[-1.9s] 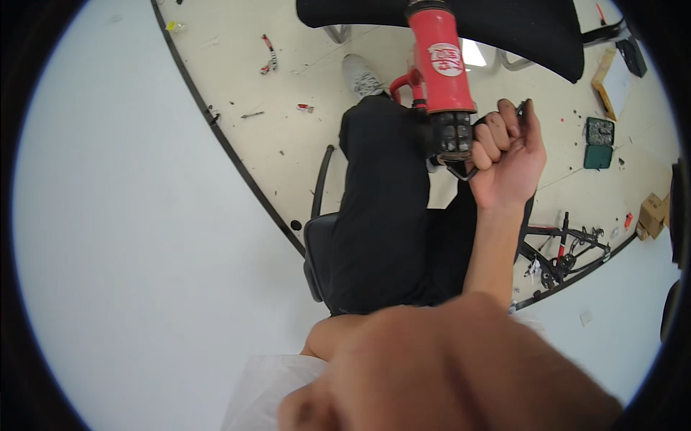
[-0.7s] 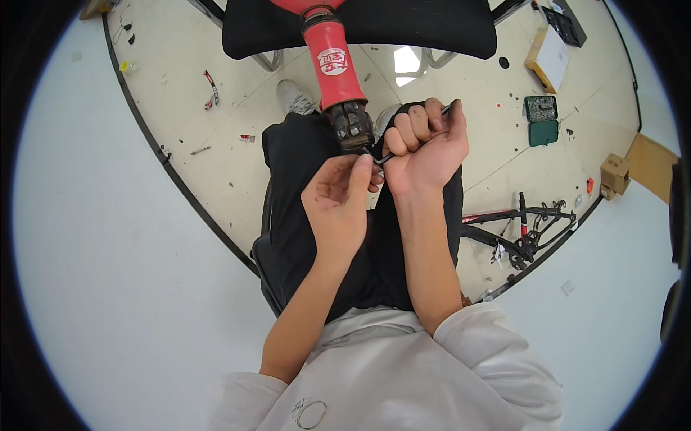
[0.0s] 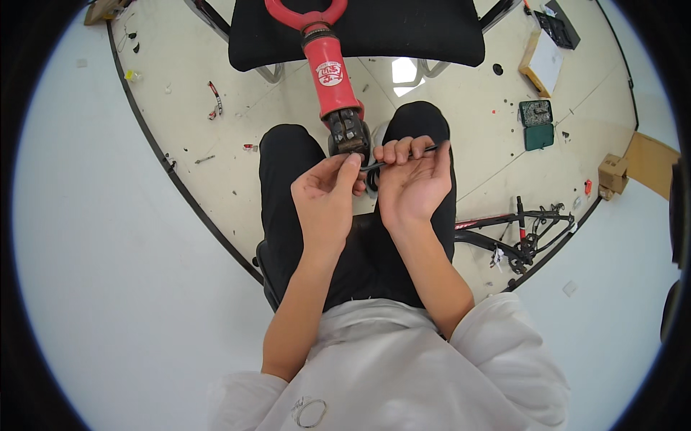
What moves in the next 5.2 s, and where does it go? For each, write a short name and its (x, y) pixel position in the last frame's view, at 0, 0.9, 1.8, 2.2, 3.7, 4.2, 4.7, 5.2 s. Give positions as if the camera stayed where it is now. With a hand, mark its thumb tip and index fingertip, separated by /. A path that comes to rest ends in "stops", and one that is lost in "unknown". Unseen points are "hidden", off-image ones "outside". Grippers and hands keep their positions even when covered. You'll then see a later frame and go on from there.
red bicycle frame with fork and black stem: (329, 73) (329, 72) (322, 66) (317, 58) (328, 64) (335, 66) (340, 74) (346, 64)
black L-shaped hex key: (399, 157) (389, 147) (359, 150) hidden hidden hidden hidden hidden
left hand: (356, 159)/(360, 160) (354, 146)/(360, 150) (343, 134)/(328, 143) (347, 80)/(305, 74) (347, 82)/(314, 75) (357, 79)/(321, 71) (368, 112)/(320, 70) (364, 103)/(323, 59)
right hand: (447, 140)/(419, 156) (425, 128)/(399, 140) (348, 153)/(359, 157) (338, 156)/(354, 153) (316, 144)/(313, 158) (327, 142)/(318, 155) (308, 160)/(318, 144) (295, 125)/(297, 158)

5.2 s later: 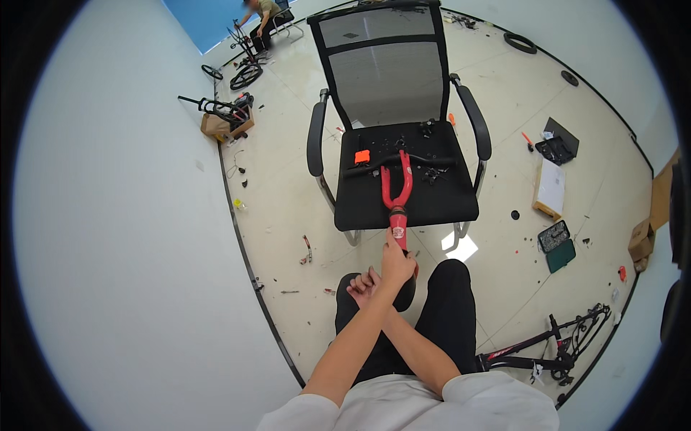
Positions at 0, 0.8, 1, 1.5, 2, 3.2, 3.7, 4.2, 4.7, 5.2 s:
black L-shaped hex key: hidden hidden hidden (375, 272) (375, 260) (364, 257) (373, 265) (375, 264) stops
left hand: (408, 253)/(386, 228) (406, 259)/(389, 254) (395, 270)/(387, 273) (377, 269)/(363, 273) (377, 258)/(367, 254) (350, 240)/(360, 255) (344, 249)/(360, 262) (347, 247)/(364, 261) (362, 247)/(372, 262) (363, 249)/(376, 265)
right hand: (369, 265)/(368, 284) (359, 285)/(356, 278) (379, 296)/(376, 294) (398, 262)/(398, 246) (393, 257)/(392, 240) (378, 261)/(373, 245) (402, 227)/(412, 223) (388, 202)/(391, 209) stops

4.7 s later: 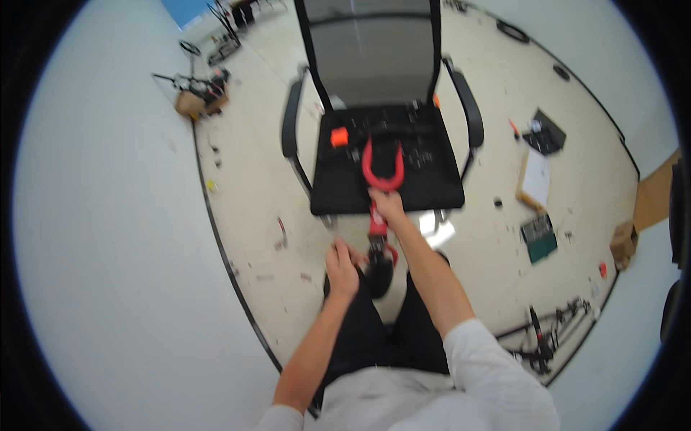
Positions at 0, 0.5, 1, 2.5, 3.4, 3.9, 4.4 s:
black L-shaped hex key: (354, 256) (357, 260) (355, 258) (380, 244) (365, 295) (354, 278) (378, 289)
left hand: (338, 240)/(350, 255) (340, 242)/(354, 258) (344, 242)/(353, 256) (387, 249)/(380, 252) (338, 277)/(351, 287) (338, 263)/(356, 273) (362, 279)/(378, 281)
right hand: (371, 190)/(372, 194) (372, 188)/(374, 191) (381, 168)/(381, 173) (397, 157)/(395, 169) (394, 157)/(392, 170) (408, 204)/(403, 208) (400, 290)/(398, 298)

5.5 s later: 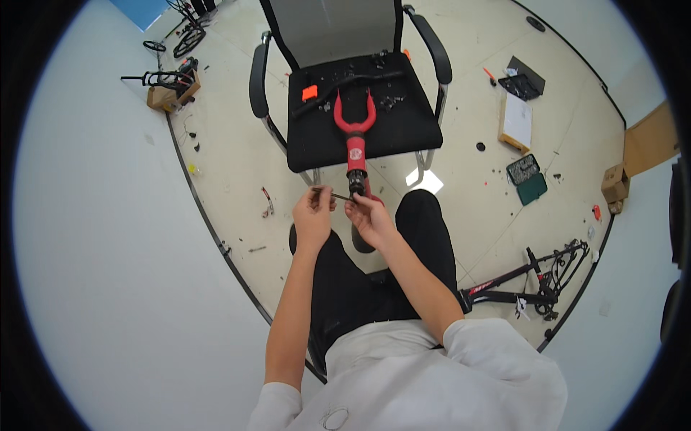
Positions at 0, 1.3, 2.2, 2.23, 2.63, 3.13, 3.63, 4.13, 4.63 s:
black L-shaped hex key: (339, 197) hidden (346, 214) (347, 216) (337, 196) (340, 194) (356, 221) (361, 214) (366, 207)
left hand: (327, 189)/(331, 193) (396, 216)/(392, 206) (336, 215)/(336, 214) (333, 214)/(333, 213) (321, 190)/(320, 187) (317, 180)/(322, 182) (353, 221)/(357, 221) (394, 207)/(387, 196) (358, 211)/(358, 208)
right hand: (358, 194)/(353, 197) (359, 201)/(366, 198) (364, 203)/(359, 206) (363, 202)/(358, 205) (362, 196)/(354, 199) (358, 196)/(352, 199) (357, 199)/(356, 204) (363, 198)/(371, 195) (378, 214)/(377, 213)

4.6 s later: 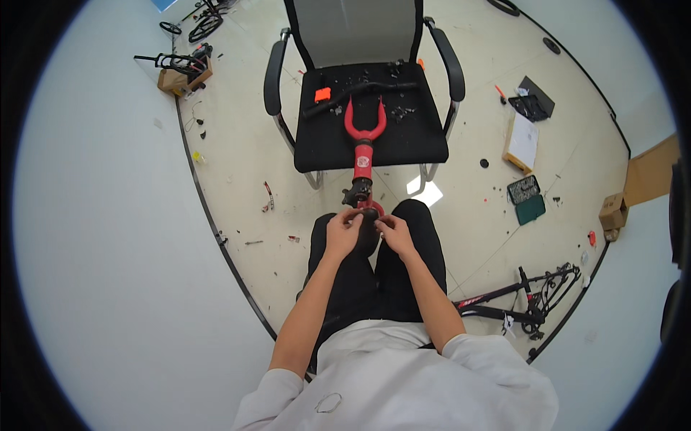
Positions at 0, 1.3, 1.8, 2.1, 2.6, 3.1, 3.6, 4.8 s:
black L-shaped hex key: (367, 213) (405, 264) hidden hidden hidden hidden (447, 201) (372, 212)
left hand: (359, 217)/(360, 214) (301, 256)/(302, 259) (304, 246)/(304, 251) (302, 245)/(302, 252) (299, 243)/(301, 252) (309, 238)/(313, 249) (347, 227)/(353, 236) (360, 205)/(361, 204)
right hand: (378, 221)/(377, 220) (414, 258)/(416, 258) (398, 261)/(401, 264) (398, 271)/(400, 274) (398, 277)/(401, 281) (394, 264)/(395, 271) (446, 212)/(441, 214) (381, 222)/(379, 214)

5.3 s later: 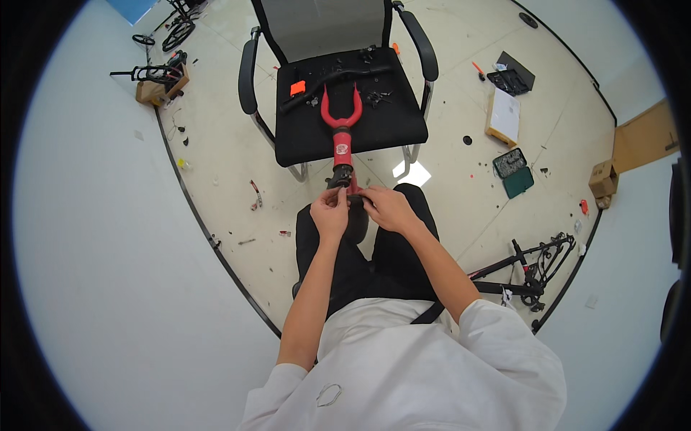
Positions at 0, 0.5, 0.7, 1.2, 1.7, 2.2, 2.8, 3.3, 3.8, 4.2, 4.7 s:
black L-shaped hex key: (355, 195) (356, 195) (362, 198) (346, 201) (329, 205) (367, 189) (337, 203) (342, 202) stops
left hand: (344, 189)/(343, 190) (341, 187)/(339, 191) (344, 187)/(345, 192) (335, 190)/(341, 190) (286, 208)/(292, 208) (347, 187)/(349, 191) (295, 216)/(301, 214) (344, 190)/(343, 187) (328, 197)/(338, 197) (339, 197)/(353, 202) (338, 196)/(353, 203)
right hand: (368, 202)/(364, 195) (362, 202)/(357, 196) (370, 201)/(373, 197) (334, 178)/(334, 172) (320, 211)/(318, 208) (385, 189)/(384, 185) (322, 211)/(323, 202) (355, 198)/(353, 177) (357, 214)/(352, 199) (363, 251)/(363, 237) (465, 340)/(471, 323)

